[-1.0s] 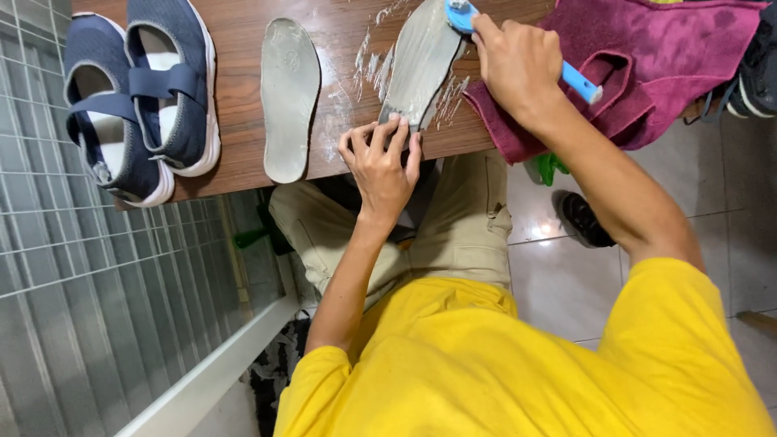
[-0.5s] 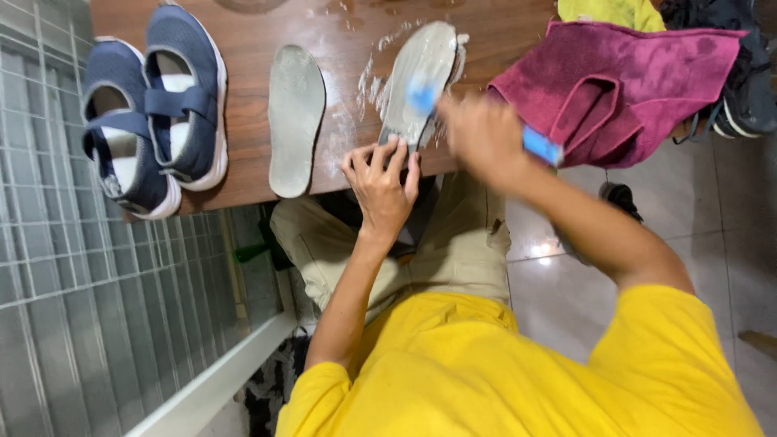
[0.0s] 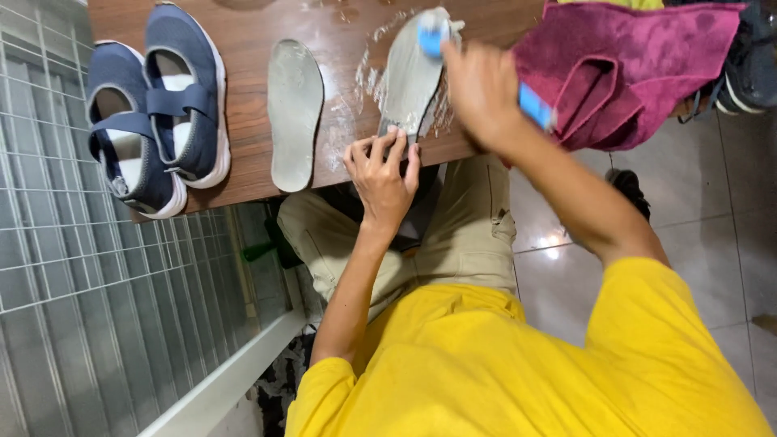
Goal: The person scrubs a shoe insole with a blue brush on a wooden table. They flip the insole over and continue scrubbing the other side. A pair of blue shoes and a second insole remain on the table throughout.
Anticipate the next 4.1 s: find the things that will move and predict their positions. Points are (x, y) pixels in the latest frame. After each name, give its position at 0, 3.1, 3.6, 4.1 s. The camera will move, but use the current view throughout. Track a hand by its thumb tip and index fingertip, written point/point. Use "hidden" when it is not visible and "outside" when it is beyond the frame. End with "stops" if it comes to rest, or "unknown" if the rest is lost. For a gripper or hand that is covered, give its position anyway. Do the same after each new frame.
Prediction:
blue scrub brush: (488, 80) (474, 74) (473, 74) (476, 53)
left hand: (412, 141)/(403, 130) (414, 115)/(410, 98) stops
right hand: (459, 58)/(451, 40) (453, 54)/(447, 27) (443, 49)/(432, 43) (438, 54)/(425, 26)

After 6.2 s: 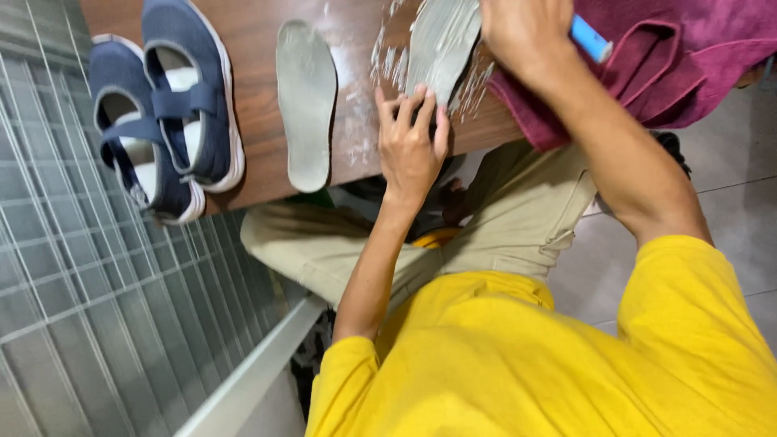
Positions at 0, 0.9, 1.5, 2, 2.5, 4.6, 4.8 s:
blue scrub brush: (544, 10) (550, 8) (553, 48) (512, 60) outside outside (477, 89)
soapy grey insole: (439, 51) (442, 44) (445, 51) (448, 36) (451, 27) (408, 68) (410, 63)
left hand: (439, 108)/(434, 95) (439, 106)/(432, 91) (441, 107)/(434, 92) (445, 107)/(437, 92) (446, 99)/(436, 96) (430, 130)/(384, 109) (427, 130)/(382, 110)
right hand: outside/(492, 23) outside (511, 35)/(482, 15) (481, 33)/(463, 16) outside (417, 23)/outside (442, 106)/(405, 87)

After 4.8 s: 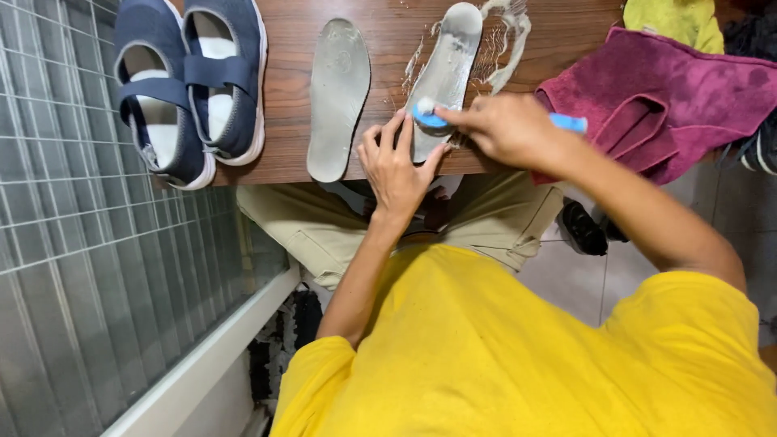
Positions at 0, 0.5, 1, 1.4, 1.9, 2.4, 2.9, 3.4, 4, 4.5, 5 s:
blue scrub brush: (499, 119) (529, 55) (497, 96) (530, 56) (522, 86) (509, 91) (511, 104) (537, 46) (525, 66) (510, 93) (543, 33)
soapy grey insole: (444, 80) (438, 78) (445, 68) (450, 79) (456, 76) (449, 82) (458, 73) (455, 72) (455, 73) (456, 58) (457, 68)
left hand: (446, 144)/(409, 116) (436, 144)/(410, 125) (440, 146)/(415, 123) (438, 146)/(417, 120) (438, 147)/(418, 119) (438, 147)/(417, 119) (448, 136)/(432, 111) (449, 136)/(435, 115) (450, 138)/(434, 114) (457, 132)/(438, 113) (458, 132)/(443, 107)
right hand: (464, 125)/(436, 101) (488, 54)/(462, 29) (466, 89)/(437, 78) (487, 58)/(461, 40) (494, 77)/(458, 58) (478, 90)/(452, 67) (472, 97)/(448, 79) (499, 53)/(465, 32) (500, 68)/(468, 42) (477, 92)/(455, 72) (499, 35)/(476, 14)

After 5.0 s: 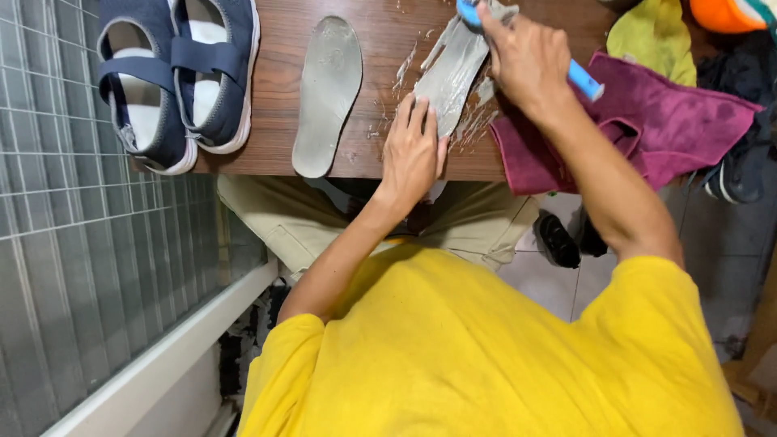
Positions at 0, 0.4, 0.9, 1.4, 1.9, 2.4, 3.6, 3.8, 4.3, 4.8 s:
blue scrub brush: (531, 51) (510, 83) (541, 85) (529, 104) (513, 122) (512, 133) (528, 114) (501, 130) (530, 85) (539, 77)
left hand: (445, 139)/(432, 114) (448, 131)/(435, 110) (443, 135)/(439, 110) (434, 136)/(433, 108) (446, 126)/(435, 105) (444, 131)/(429, 97) (445, 135)/(430, 102) (447, 133)/(427, 94) (450, 134)/(421, 85) (450, 132)/(421, 91)
right hand: (490, 49)/(469, 27) (476, 82)/(455, 62) (502, 77)/(483, 51) (505, 86)/(481, 60) (486, 100)/(476, 92) (487, 119)/(472, 109) (493, 100)/(488, 99) (482, 107)/(454, 95) (502, 83)/(478, 61) (506, 51)/(490, 35)

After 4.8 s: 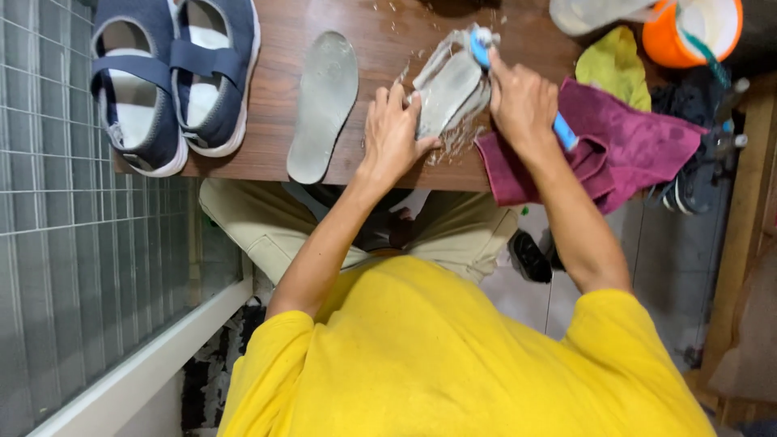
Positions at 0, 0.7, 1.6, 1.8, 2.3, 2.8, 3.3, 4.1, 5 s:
blue scrub brush: (523, 93) (508, 102) (513, 103) (484, 124) (482, 123) (497, 109) (514, 95) (508, 110) (516, 95)
right hand: (493, 69)/(479, 54) (481, 88)/(469, 68) (475, 70)/(479, 75) (466, 87)/(456, 78) (467, 90)/(456, 73) unknown

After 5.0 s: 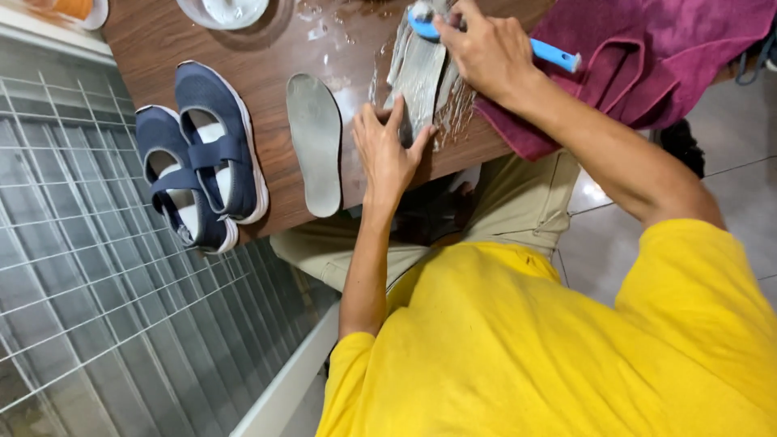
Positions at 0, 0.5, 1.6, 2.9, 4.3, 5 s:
blue scrub brush: (493, 41) (503, 63) (495, 104) (454, 118) (466, 67) (476, 31)
soapy grey insole: (418, 78) (418, 83) (408, 97) (397, 96) (405, 102) (400, 89)
left hand: (431, 125)/(400, 97) (430, 128)/(402, 108) (401, 166)/(387, 146) (397, 171)/(389, 157) stops
right hand: (443, 45)/(433, 29) (449, 51)/(459, 61) (435, 113)/(442, 104) (408, 105)/(413, 98) (416, 68)/(402, 67) (430, 47)/(436, 37)

